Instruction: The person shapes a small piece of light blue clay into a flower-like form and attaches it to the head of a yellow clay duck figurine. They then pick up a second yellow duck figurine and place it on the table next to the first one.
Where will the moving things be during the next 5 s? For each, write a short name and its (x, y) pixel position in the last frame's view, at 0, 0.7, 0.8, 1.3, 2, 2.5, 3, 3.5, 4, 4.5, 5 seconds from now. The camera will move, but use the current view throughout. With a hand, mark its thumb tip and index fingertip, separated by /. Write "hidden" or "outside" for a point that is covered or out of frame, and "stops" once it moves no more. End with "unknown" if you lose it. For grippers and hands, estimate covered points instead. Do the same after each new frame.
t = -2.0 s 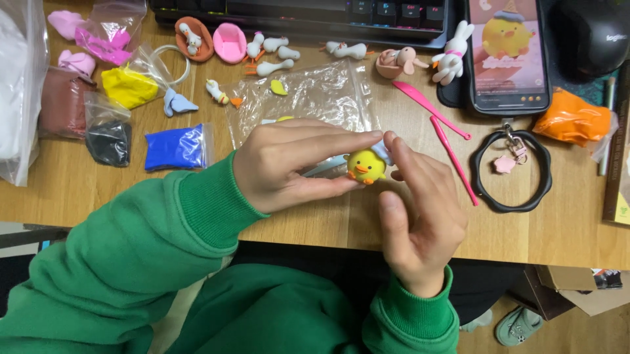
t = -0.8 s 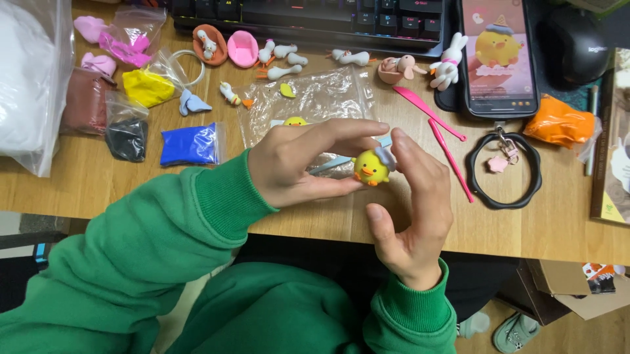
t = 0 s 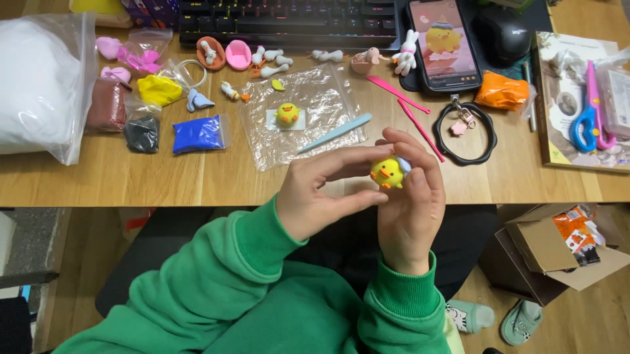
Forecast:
yellow clay duck with light blue flower hat: (389, 172) (337, 169) (328, 166) (325, 164) (344, 156) (352, 134) (352, 144) (364, 163) (360, 167) (365, 180) (368, 181)
left hand: (383, 197)/(386, 152) (336, 181)/(332, 151) (326, 173)/(320, 147) (321, 167)/(322, 151) (347, 169)/(339, 138) (362, 153)/(350, 113) (359, 161)/(351, 122) (368, 178)/(366, 145) (369, 191)/(362, 149) (369, 205)/(371, 162) (368, 212)/(373, 163)
right hand: (414, 172)/(398, 152) (363, 160)/(345, 133) (362, 155)/(335, 135) (339, 149)/(312, 146) (364, 147)/(341, 132) (374, 126)/(352, 113) (369, 146)/(369, 119) (387, 157)/(364, 129) (392, 180)/(386, 164) (387, 184)/(387, 178) (393, 184)/(390, 180)

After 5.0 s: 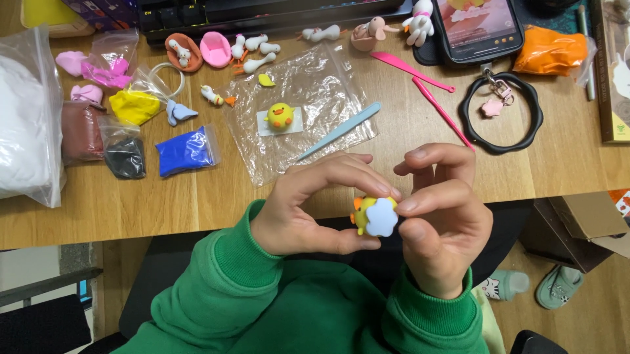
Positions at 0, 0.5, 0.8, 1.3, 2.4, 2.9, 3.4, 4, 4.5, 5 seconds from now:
yellow clay duck with light blue flower hat: (375, 215) (368, 192) (370, 190) (372, 187) (379, 192) (386, 188) (383, 176) (378, 176) stops
left hand: (378, 252)/(381, 194) (379, 214)/(361, 178) (379, 208)/(361, 175) (379, 204)/(363, 173) (382, 215)/(384, 167) (383, 204)/(390, 165) (383, 200)/(390, 152) (380, 203)/(384, 157) (386, 203)/(382, 159) (381, 197)/(375, 162)
right hand: (408, 224)/(404, 210) (404, 243)/(397, 202) (396, 234)/(399, 198) (400, 231)/(400, 193) (412, 219)/(413, 176) (421, 201)/(418, 166) (437, 217)/(418, 163) (401, 236)/(413, 174) (379, 237)/(389, 180) (384, 234)/(388, 173)

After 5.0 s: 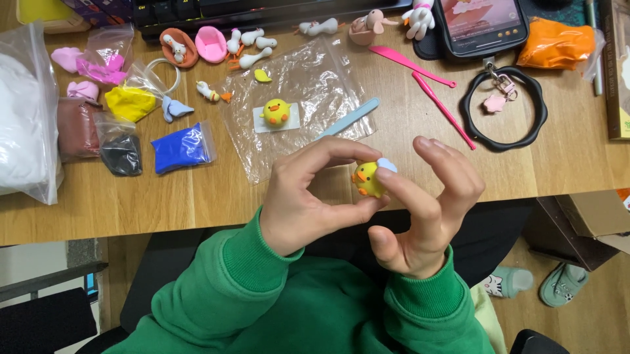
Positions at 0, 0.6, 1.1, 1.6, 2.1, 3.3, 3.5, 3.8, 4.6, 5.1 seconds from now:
yellow clay duck with light blue flower hat: (373, 178) (375, 173) (378, 178) (379, 182) (382, 184) (397, 159) (396, 160) (400, 163) (401, 157) (408, 161)
left hand: (378, 195)/(372, 159) (382, 187)/(378, 154) (376, 186)/(385, 158) (383, 190)/(379, 155) (383, 197)/(378, 166) (394, 191)/(392, 139) (396, 187)/(392, 140) (397, 180)/(399, 141) (399, 179)/(393, 135) (412, 189)/(396, 139)
right hand: (380, 233)/(386, 171) (426, 179)/(420, 166) (403, 180)/(410, 164) (411, 176)/(396, 156) (412, 176)/(385, 158) (436, 150)/(401, 128) (433, 151)/(398, 136) (427, 158)/(410, 137) (430, 220)/(429, 132) (415, 241)/(445, 138)

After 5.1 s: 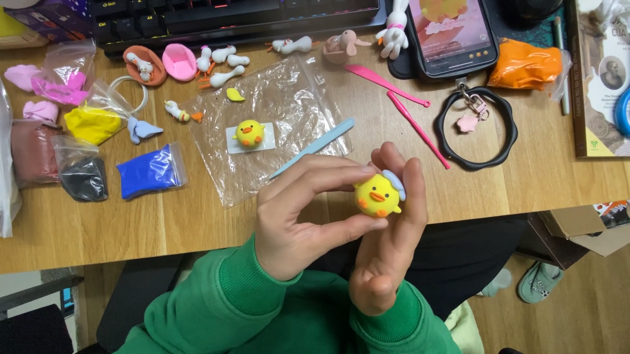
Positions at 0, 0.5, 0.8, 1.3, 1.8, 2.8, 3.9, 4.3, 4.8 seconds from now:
yellow clay duck with light blue flower hat: (379, 195) (381, 202) (386, 205) (392, 217) (399, 217) (376, 170) (369, 164) (377, 178) (393, 190)
left hand: (384, 222)/(367, 173) (391, 234)/(368, 180) (387, 228)/(373, 182) (389, 236)/(384, 193) (396, 238)/(390, 190) (368, 185)/(376, 152) (345, 169)/(380, 166) (371, 199)/(374, 156) (389, 210)/(384, 168)
right hand: (385, 282)/(416, 168) (389, 299)/(417, 179) (432, 286)/(418, 172) (432, 272)/(410, 199) (436, 265)/(404, 189) (365, 246)/(412, 163) (411, 250)/(411, 148) (457, 231)/(423, 144) (438, 232)/(402, 147)

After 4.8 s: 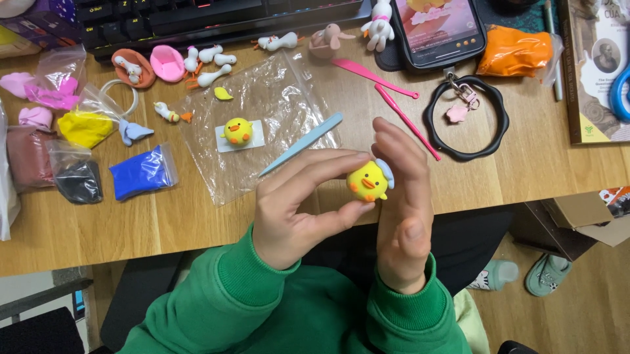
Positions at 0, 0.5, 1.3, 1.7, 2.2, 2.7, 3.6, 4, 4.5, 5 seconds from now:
yellow clay duck with light blue flower hat: (370, 181) (370, 192) (371, 190) (368, 185) (367, 179) (372, 190) (371, 180) (367, 176) (354, 181) (347, 198)
left hand: (368, 202)/(361, 160) (377, 217)/(359, 168) (377, 218)/(352, 165) (374, 217)/(346, 163) (370, 208)/(346, 160) (371, 213)/(358, 165) (349, 191)/(346, 160) (347, 190)/(341, 160) (332, 193)/(337, 166) (313, 199)/(321, 178)
right hand: (411, 221)/(380, 138) (414, 241)/(388, 147) (389, 257)/(400, 162) (381, 259)/(409, 158) (372, 260)/(391, 156) (398, 242)/(388, 169) (401, 193)/(390, 161) (388, 229)/(395, 161) (385, 218)/(374, 159) (322, 210)/(348, 174)

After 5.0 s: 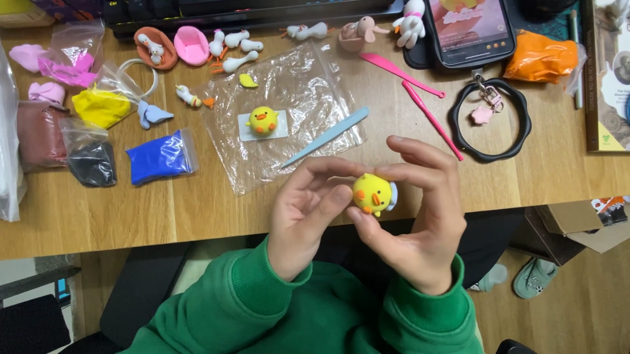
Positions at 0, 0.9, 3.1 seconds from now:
yellow clay duck with light blue flower hat: (374, 194) (336, 189) (315, 157)
left hand: (346, 193)/(352, 172) (294, 193)/(307, 161) (65, 191)/(75, 147)
right hand: (355, 204)/(385, 169) (309, 207)/(334, 165) (538, 268)/(529, 244)

